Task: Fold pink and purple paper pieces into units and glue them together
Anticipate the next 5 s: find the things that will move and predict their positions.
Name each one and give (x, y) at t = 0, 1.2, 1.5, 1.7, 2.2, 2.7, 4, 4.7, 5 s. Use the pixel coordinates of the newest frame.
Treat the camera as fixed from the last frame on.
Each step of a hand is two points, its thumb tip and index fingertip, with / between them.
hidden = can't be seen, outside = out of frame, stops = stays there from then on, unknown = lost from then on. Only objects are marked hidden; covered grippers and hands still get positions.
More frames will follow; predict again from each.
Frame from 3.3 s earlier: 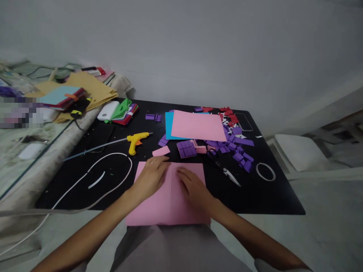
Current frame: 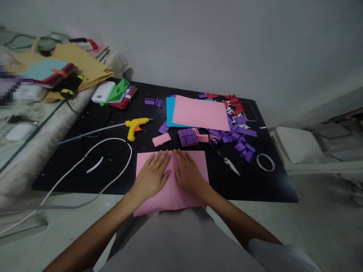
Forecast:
pink paper half sheet: (154, 184) (154, 174) (152, 172) (151, 172) (151, 174) (174, 115) (198, 94) (196, 109) (194, 109)
pink paper half sheet: (191, 180) (193, 173) (193, 173) (193, 174) (199, 174) stops
left hand: (170, 171)/(171, 155) (169, 163)/(168, 152) (168, 174)/(167, 158) (166, 176)/(166, 159) (159, 200)/(168, 170) (163, 103)/(160, 101) (197, 97)/(189, 86) (201, 98)/(197, 91) (199, 99)/(196, 90)
right hand: (178, 169)/(172, 151) (179, 168)/(176, 153) (177, 175)/(179, 156) (175, 176)/(179, 155) (189, 163)/(184, 152) (235, 75)/(195, 86) (229, 74)/(211, 85) (210, 91)/(211, 87) (208, 92)/(210, 89)

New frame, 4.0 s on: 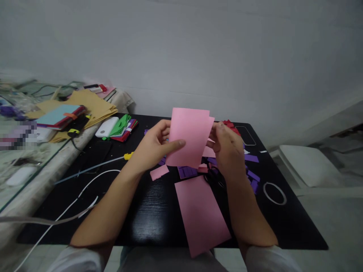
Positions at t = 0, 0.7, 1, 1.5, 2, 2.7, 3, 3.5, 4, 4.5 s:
pink paper half sheet: (189, 138) (189, 150) (187, 151) (187, 151) (186, 152) (184, 151) stops
left hand: (188, 142)/(181, 129) (193, 142)/(189, 132) (191, 142)/(188, 131) (190, 143)/(188, 133) (190, 142)/(186, 132) stops
right hand: (215, 123)/(201, 128) (200, 135)/(201, 131) (198, 136)/(200, 132) (201, 133)/(202, 129) (201, 133)/(202, 131) (201, 133)/(201, 131) (200, 133)/(202, 133) (199, 133)/(202, 133) (205, 131)/(210, 120) (203, 131)/(207, 126)

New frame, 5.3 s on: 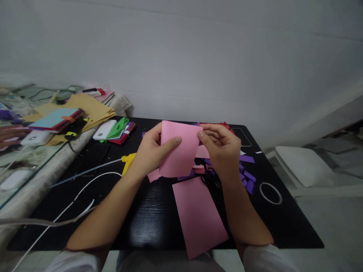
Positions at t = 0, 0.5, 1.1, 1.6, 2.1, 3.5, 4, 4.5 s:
pink paper half sheet: (179, 150) (179, 149) (176, 155) (174, 156) (174, 155) (170, 162) (171, 166) (171, 168)
left hand: (183, 138)/(180, 130) (183, 138)/(179, 130) (179, 133)/(173, 134) (178, 132)/(173, 138) (163, 121)/(167, 125) (186, 150)/(186, 140) (184, 136)/(181, 141) (183, 138)/(181, 141)
right hand: (197, 132)/(200, 128) (197, 131)/(200, 128) (195, 134)/(194, 131) (193, 134)/(193, 132) (193, 133)/(191, 132) (190, 136)/(193, 134) (185, 142)/(188, 135) (186, 140)/(188, 136)

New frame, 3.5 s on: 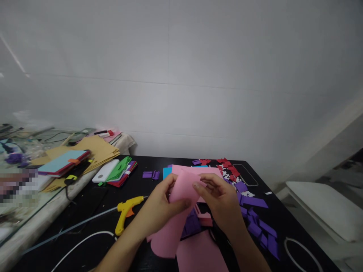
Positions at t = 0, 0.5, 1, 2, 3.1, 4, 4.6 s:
pink paper half sheet: (174, 215) (175, 222) (174, 224) (173, 220) (173, 216) (173, 224) (172, 232)
left hand: (190, 199)/(189, 185) (187, 184)/(184, 187) (186, 185)/(184, 187) (188, 189)/(180, 196) (190, 193)/(177, 193) (191, 198)/(178, 193) (192, 199)/(179, 192)
right hand: (193, 183)/(195, 180) (189, 190)/(191, 181) (189, 189)/(191, 183) (190, 194)/(189, 189) (186, 204)/(191, 195) (189, 204)/(193, 198) (190, 204)/(195, 197)

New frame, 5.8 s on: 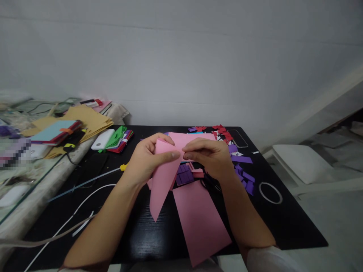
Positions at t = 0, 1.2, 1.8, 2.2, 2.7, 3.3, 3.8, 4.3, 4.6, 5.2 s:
pink paper half sheet: (164, 175) (166, 176) (165, 173) (166, 172) (171, 183) (175, 174) (174, 178) (181, 157) (170, 142) (181, 169)
left hand: (182, 153)/(171, 148) (182, 154)/(172, 147) (180, 149)/(169, 143) (180, 148)/(170, 143) (169, 139)/(166, 145) (168, 136)/(169, 141) (177, 144)/(174, 147) (177, 154)/(171, 159) (151, 129)/(148, 130) (181, 151)/(177, 151)
right hand: (182, 156)/(185, 150) (182, 157)/(185, 152) (181, 155)/(184, 151) (180, 152)/(184, 151) (187, 147)/(189, 150) (190, 143)/(192, 146) (191, 142)/(191, 144) (201, 131)/(202, 136) (201, 141)/(203, 147) (184, 144)/(188, 144)

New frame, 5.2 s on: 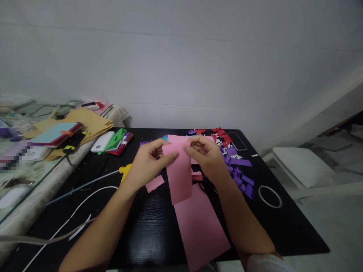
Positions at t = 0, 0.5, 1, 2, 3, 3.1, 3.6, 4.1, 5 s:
pink paper half sheet: (179, 172) (179, 176) (175, 171) (174, 174) (173, 169) (172, 167) (172, 165) (179, 178) (175, 166)
left hand: (179, 154)/(175, 154) (183, 154)/(176, 146) (179, 151)/(177, 144) (178, 152)/(178, 144) (169, 144)/(169, 147) (168, 143)/(168, 146) (166, 140)/(166, 143) (173, 146)/(173, 147) (162, 138)/(160, 143)
right hand: (182, 147)/(186, 147) (183, 147)/(182, 143) (186, 146)/(184, 142) (187, 146)/(184, 143) (187, 142)/(189, 134) (184, 145)/(185, 139) (183, 142)/(183, 148) (175, 152)/(178, 157) (173, 155)/(173, 157)

